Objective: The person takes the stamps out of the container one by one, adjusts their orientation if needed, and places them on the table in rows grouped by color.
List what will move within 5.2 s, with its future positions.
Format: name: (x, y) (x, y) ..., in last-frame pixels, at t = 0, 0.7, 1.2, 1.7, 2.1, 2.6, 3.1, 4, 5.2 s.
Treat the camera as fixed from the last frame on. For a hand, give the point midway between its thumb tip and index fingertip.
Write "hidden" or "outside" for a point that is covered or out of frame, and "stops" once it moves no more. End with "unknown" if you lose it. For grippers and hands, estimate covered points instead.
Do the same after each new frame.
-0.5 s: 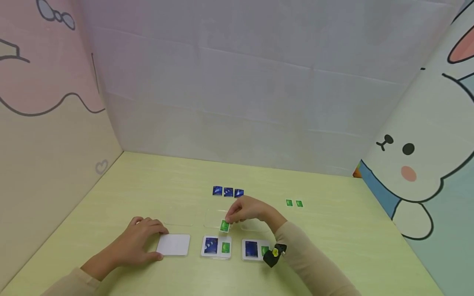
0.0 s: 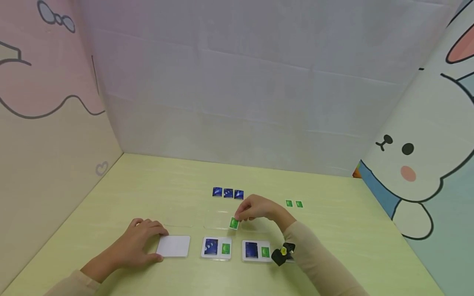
small green stamp: (234, 224) (246, 219) (255, 215) (263, 210) (268, 208) (274, 207) (278, 205) (282, 203) (281, 202)
right hand: (234, 219) (245, 215) (256, 211) (263, 206) (267, 204) (273, 203) (277, 200) stops

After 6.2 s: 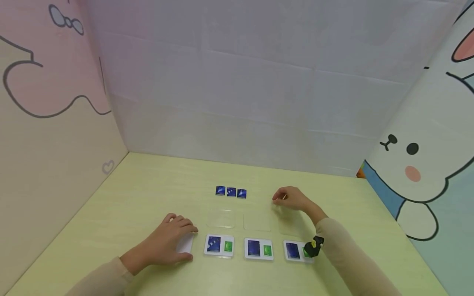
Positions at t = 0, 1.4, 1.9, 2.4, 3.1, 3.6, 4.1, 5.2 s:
left hand: (195, 245) (210, 244) stops
right hand: (273, 201) (252, 217) (243, 223) (236, 228) (226, 232) (223, 236) (219, 237) (214, 242)

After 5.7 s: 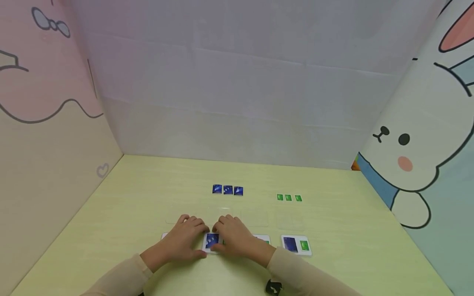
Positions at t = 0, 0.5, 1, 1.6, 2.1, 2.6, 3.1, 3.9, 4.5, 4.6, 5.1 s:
dark blue stamp: (212, 240) (214, 240) (215, 239) (215, 237) (215, 237) (215, 235) (216, 231) (219, 226) (219, 219) (219, 219) (222, 216)
right hand: (211, 241) (213, 240) (214, 237) (214, 234) (215, 232) (215, 230) (217, 227) (218, 221) (218, 214) (219, 214) (221, 210)

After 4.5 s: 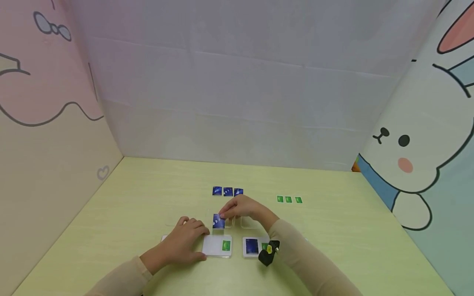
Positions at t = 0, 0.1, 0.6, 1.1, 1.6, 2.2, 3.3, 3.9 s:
dark blue stamp: (218, 221) (218, 220) (222, 218) (220, 212) (215, 209) (211, 200) (205, 199) hidden
right hand: (218, 216) (219, 215) (221, 212) (219, 207) (214, 204) (211, 195) (204, 193) unknown

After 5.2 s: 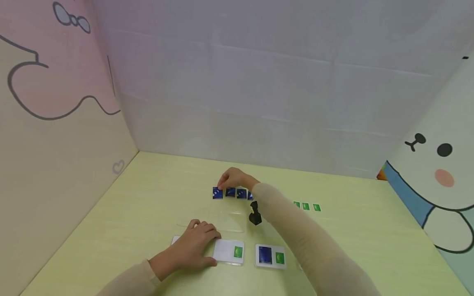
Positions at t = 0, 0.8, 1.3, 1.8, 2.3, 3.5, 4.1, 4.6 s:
right hand: (218, 188) (219, 189) (219, 187) (214, 192) (216, 204) (235, 234) (237, 248) (235, 254)

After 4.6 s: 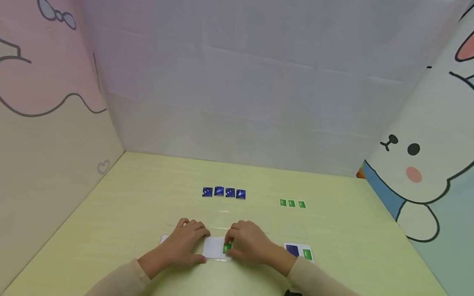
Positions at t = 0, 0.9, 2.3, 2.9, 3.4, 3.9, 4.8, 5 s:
small green stamp: (227, 248) (226, 248) (226, 246) (227, 244) (227, 242) stops
right hand: (224, 250) (224, 246) (225, 244) (225, 245) (226, 244) (226, 241) (225, 237) (226, 235)

